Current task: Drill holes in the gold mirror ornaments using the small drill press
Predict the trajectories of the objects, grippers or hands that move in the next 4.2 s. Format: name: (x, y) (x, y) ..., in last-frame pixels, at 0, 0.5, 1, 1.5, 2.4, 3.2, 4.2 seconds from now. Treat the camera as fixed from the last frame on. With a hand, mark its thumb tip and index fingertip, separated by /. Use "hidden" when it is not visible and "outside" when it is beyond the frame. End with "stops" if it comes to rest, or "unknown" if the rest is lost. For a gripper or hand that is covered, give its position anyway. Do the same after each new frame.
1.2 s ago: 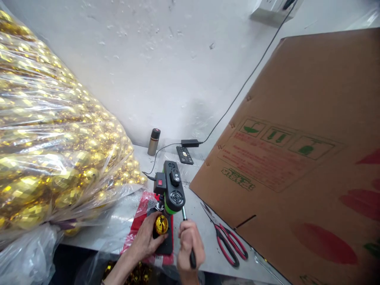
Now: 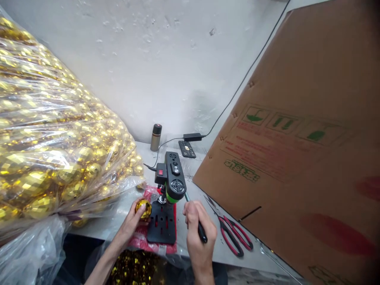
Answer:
gold mirror ball ornament: (143, 209) (160, 217) (163, 220) (164, 215) (163, 212) (163, 214) (126, 252)
drill press lever with black grip: (197, 219) (198, 220) (198, 219) (197, 220) (191, 230) (190, 230) (194, 226)
left hand: (144, 202)/(145, 200) (161, 224)/(156, 209) (163, 228)/(162, 211) (165, 224)/(165, 208) (166, 227)/(166, 213) (166, 225)/(167, 209) unknown
right hand: (191, 205)/(184, 221) (192, 204)/(185, 222) (192, 203)/(186, 222) (191, 206)/(186, 222) (190, 223)/(180, 235) (189, 223)/(179, 234) (189, 213)/(181, 225)

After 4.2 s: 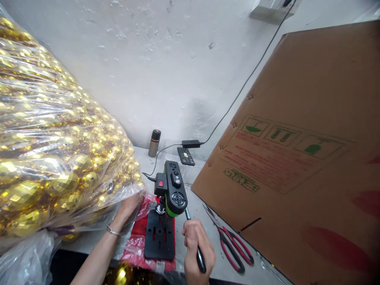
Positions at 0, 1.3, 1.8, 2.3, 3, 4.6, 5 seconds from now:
right hand: (190, 228)/(182, 241) (193, 220)/(187, 237) (194, 223)/(187, 239) (193, 237)/(182, 252) (194, 239)/(181, 251) unknown

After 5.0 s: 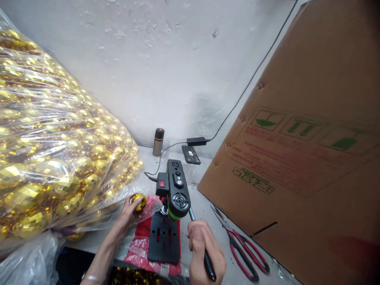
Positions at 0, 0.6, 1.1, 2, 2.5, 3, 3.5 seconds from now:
gold mirror ball ornament: hidden (149, 225) (158, 227) (165, 231) stops
drill press lever with black grip: (202, 246) (205, 242) (206, 240) (203, 245) (196, 252) (195, 248) (194, 247)
right hand: (195, 227)/(186, 245) (196, 221)/(191, 243) (197, 219)/(194, 244) (196, 226)/(189, 245) (192, 243)/(182, 258) (195, 245)/(181, 257) (195, 244)/(181, 258)

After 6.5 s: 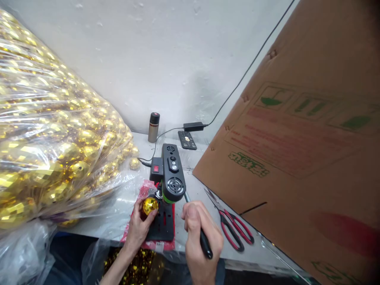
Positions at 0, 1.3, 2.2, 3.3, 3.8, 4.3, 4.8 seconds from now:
gold mirror ball ornament: (150, 207) (161, 215) (162, 214) hidden hidden hidden hidden
gold mirror ball ornament: (134, 164) (134, 164) (134, 164) (133, 189) (132, 203) (155, 214) (158, 213)
drill press lever with black grip: (199, 228) (188, 231) (182, 233) (187, 232) (191, 232) (193, 231) (195, 231)
left hand: (153, 208)/(146, 199) (164, 221)/(163, 210) (164, 221)/(163, 204) unknown
right hand: (189, 208)/(182, 227) (189, 226)/(175, 238) (181, 230)/(171, 236) unknown

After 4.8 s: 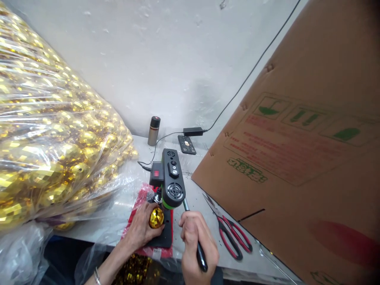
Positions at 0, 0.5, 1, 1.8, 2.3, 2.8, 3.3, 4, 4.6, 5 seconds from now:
drill press lever with black grip: (195, 237) (195, 237) (197, 233) (188, 239) (187, 236) (187, 236) (181, 241) (191, 236) stops
left hand: (159, 223)/(159, 208) (160, 223)/(158, 205) (154, 224)/(154, 205) (160, 228)/(161, 213) (162, 228)/(161, 215) (162, 227)/(162, 214) (162, 228)/(162, 213) (131, 210)/(135, 199) unknown
right hand: (188, 220)/(179, 236) (188, 220)/(178, 235) (192, 214)/(181, 233) (186, 233)/(174, 243) (187, 232)/(174, 243) (187, 232)/(175, 244) (180, 236)/(169, 244) (187, 222)/(176, 240) unknown

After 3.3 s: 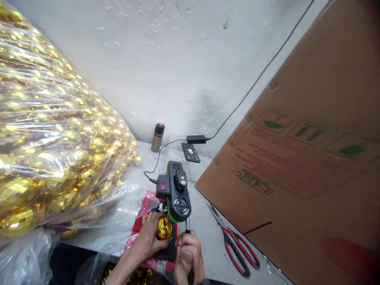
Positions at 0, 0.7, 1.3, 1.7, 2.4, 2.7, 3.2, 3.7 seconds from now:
gold mirror ball ornament: hidden hidden hidden hidden (152, 218) (157, 223) (163, 226) (164, 226)
drill press lever with black grip: (189, 253) (201, 248) (199, 248) (198, 248) (208, 245) (207, 247) (206, 248) (197, 250)
left hand: (166, 237)/(166, 221) (136, 217)/(140, 205) unknown
right hand: (189, 247)/(177, 255) (198, 234)/(186, 252) unknown

